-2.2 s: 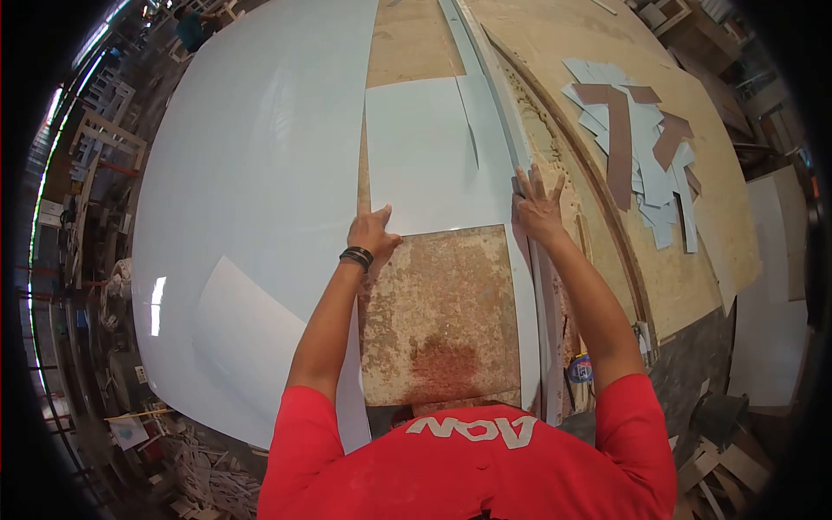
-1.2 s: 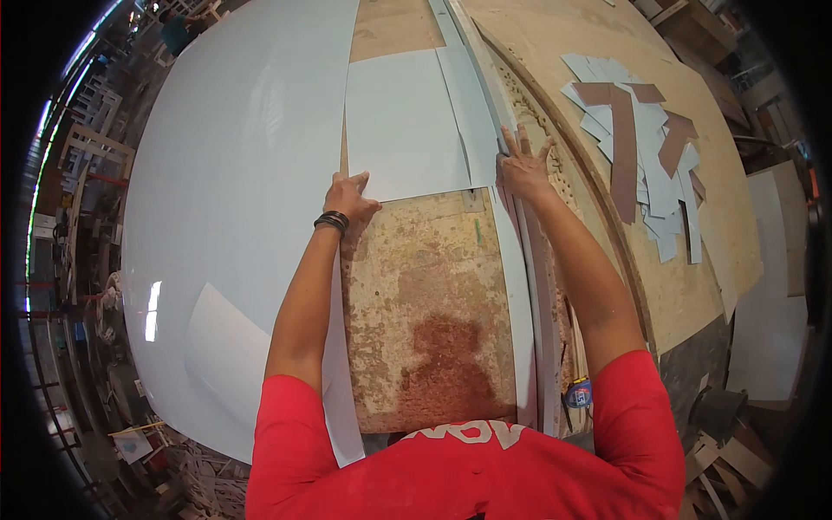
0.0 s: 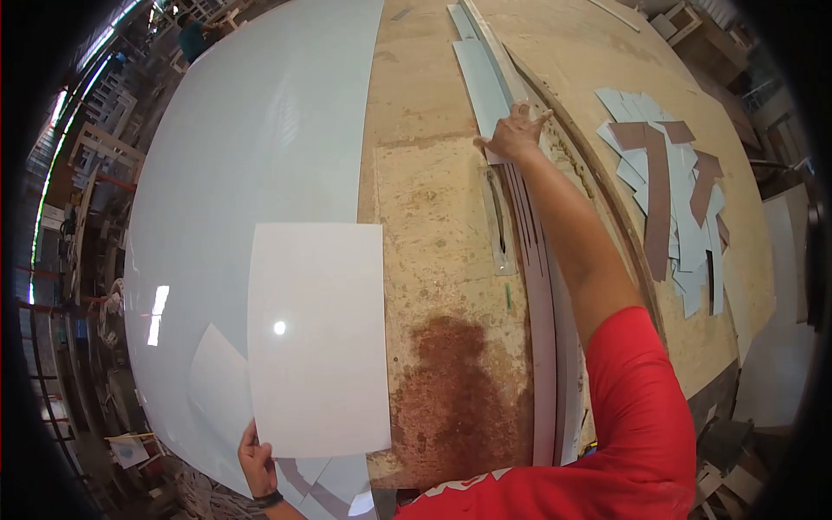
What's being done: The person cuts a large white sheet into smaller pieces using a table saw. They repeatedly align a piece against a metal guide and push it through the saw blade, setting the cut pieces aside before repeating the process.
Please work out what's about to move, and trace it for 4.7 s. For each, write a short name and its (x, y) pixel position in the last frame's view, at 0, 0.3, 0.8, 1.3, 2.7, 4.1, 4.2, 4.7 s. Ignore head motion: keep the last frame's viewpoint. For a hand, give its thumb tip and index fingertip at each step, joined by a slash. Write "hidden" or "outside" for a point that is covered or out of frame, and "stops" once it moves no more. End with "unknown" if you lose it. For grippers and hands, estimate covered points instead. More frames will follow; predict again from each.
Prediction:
white laminate panel: (320, 338) (333, 352) (363, 415) (463, 427) (494, 351) (468, 211) (466, 203) (450, 170)
white strip with brown back: (484, 91) (508, 82) (666, 170) stops
left hand: (270, 446)/(256, 417) (282, 459)/(271, 428) (321, 500)/(302, 467) (406, 496)/(401, 475) (449, 440)/(428, 402) (442, 309)/(409, 261) (443, 299)/(409, 251) (435, 257)/(404, 212)
right hand: (489, 140)/(507, 128) (536, 99)/(545, 104) (673, 312)/(668, 309) (513, 484)/(517, 463) (537, 430)/(550, 407) (547, 289)/(546, 273) (546, 278)/(545, 263) (540, 237)/(540, 230)

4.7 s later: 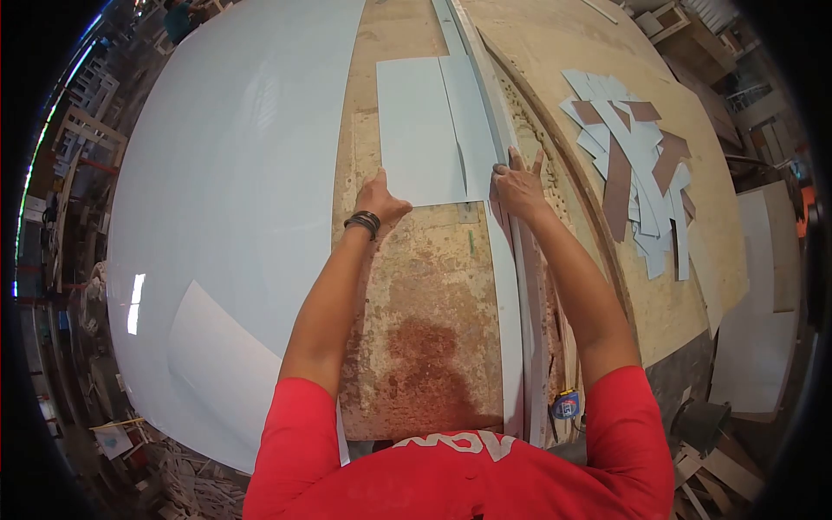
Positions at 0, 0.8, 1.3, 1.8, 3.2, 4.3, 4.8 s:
white laminate panel: (420, 130) (340, 219) (336, 256) (343, 316) (480, 333) (464, 206) (457, 161)
white strip with brown back: (471, 126) (461, 85) (465, 64) (619, 124) (623, 144) stops
left hand: (404, 207)/(378, 168) (323, 325)/(293, 276) (321, 363)/(306, 331) (334, 431)/(320, 389) (456, 413)/(445, 380) (444, 286)/(432, 271) (435, 237)/(428, 233)
right hand: (501, 189)/(501, 184) (489, 128)/(485, 122) (466, 91)/(480, 89) (663, 159)/(673, 150) (512, 417)/(515, 396) (507, 296)/(513, 276) (502, 246)/(505, 227)

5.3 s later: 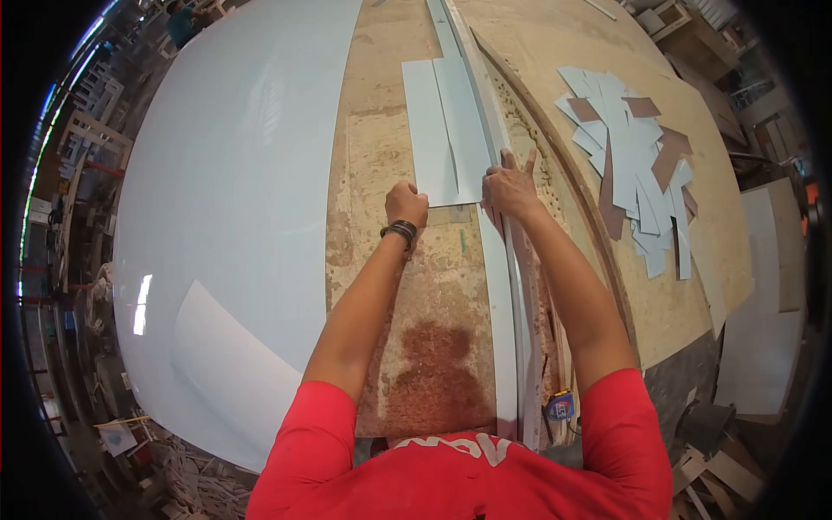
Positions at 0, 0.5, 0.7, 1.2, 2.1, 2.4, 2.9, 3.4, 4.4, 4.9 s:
white laminate panel: (439, 130) (426, 122) (401, 140) (344, 257) (424, 343) (466, 358) (494, 354) (493, 328) (483, 252) (475, 202)
white strip with brown back: hidden (460, 118) (457, 108) (444, 48) (648, 202) hidden hidden hidden hidden hidden
left hand: (420, 196)/(414, 194) (412, 182)/(408, 181) (374, 201)/(373, 199) (333, 354)/(333, 342) (412, 448)/(408, 429) (449, 447)/(444, 409) (484, 427)/(473, 386) (485, 404)/(473, 360) (391, 320)/(383, 303) (357, 323)/(355, 309)
right hand: (488, 205)/(491, 189) (485, 188)/(488, 173) (483, 174)/(486, 160) (483, 93)/(487, 94) (469, 436)/(467, 413) (474, 429)/(475, 411) (501, 451)/(509, 427) (507, 418)/(508, 401) (505, 344)/(508, 327) (498, 290)/(503, 279)

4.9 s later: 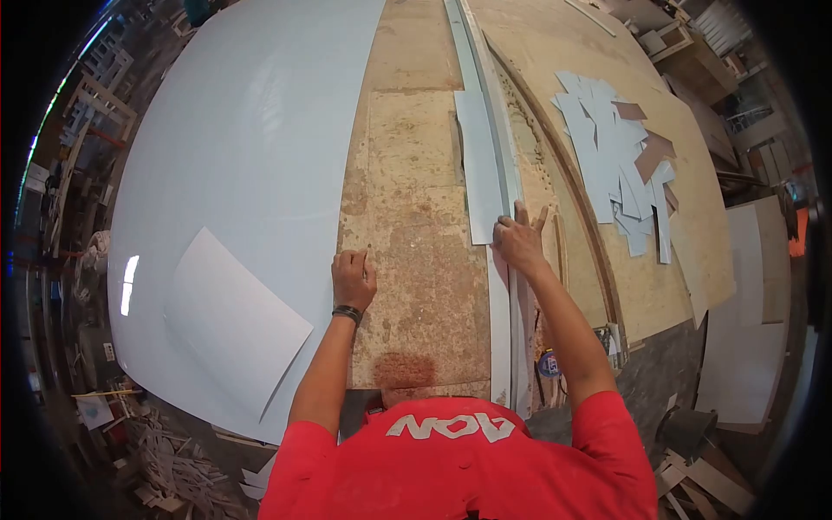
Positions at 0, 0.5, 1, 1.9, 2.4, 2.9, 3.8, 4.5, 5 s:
white laminate panel: (480, 165) (475, 133) (472, 109) (459, 46) hidden hidden hidden hidden hidden
curved white laminate panel: (237, 321) (237, 321) (237, 321) (237, 321) (237, 321) (237, 321) (244, 325) (419, 307) (422, 301)
left hand: (366, 265)/(366, 251) (366, 264)/(365, 248) (366, 264)/(365, 248) (366, 264)/(365, 247) (363, 265)/(360, 253) (249, 366)/(221, 368) (253, 400)/(245, 397) (358, 374)/(333, 350) (358, 371)/(332, 348)
right hand: (496, 243)/(500, 234) (492, 202)/(494, 196) (492, 168)/(493, 163) (487, 81)/(487, 83) (681, 117)/(687, 112) (504, 311)/(502, 307) (284, 374)/(288, 370) (467, 400)/(472, 388) (470, 400)/(471, 392)

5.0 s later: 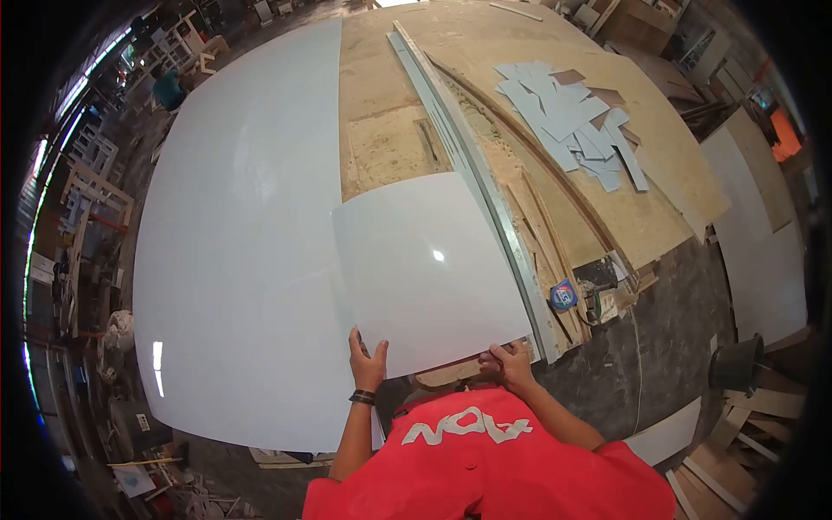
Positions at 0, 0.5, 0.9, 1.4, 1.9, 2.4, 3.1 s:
curved white laminate panel: (429, 273) (432, 271) (427, 271) (426, 253) (421, 243) (418, 234) (419, 233)
left hand: (384, 343)/(356, 326) (395, 334)/(370, 319) (396, 332)/(369, 318) (390, 310)/(362, 298) (387, 299)/(359, 287) (383, 288)/(358, 279) (345, 233)/(333, 223)
right hand: (494, 345)/(493, 340) (509, 346)/(510, 324) (512, 336)/(511, 308) (505, 317)/(504, 288) (502, 305)/(499, 279) (498, 295)/(496, 268) (498, 295)/(496, 269)

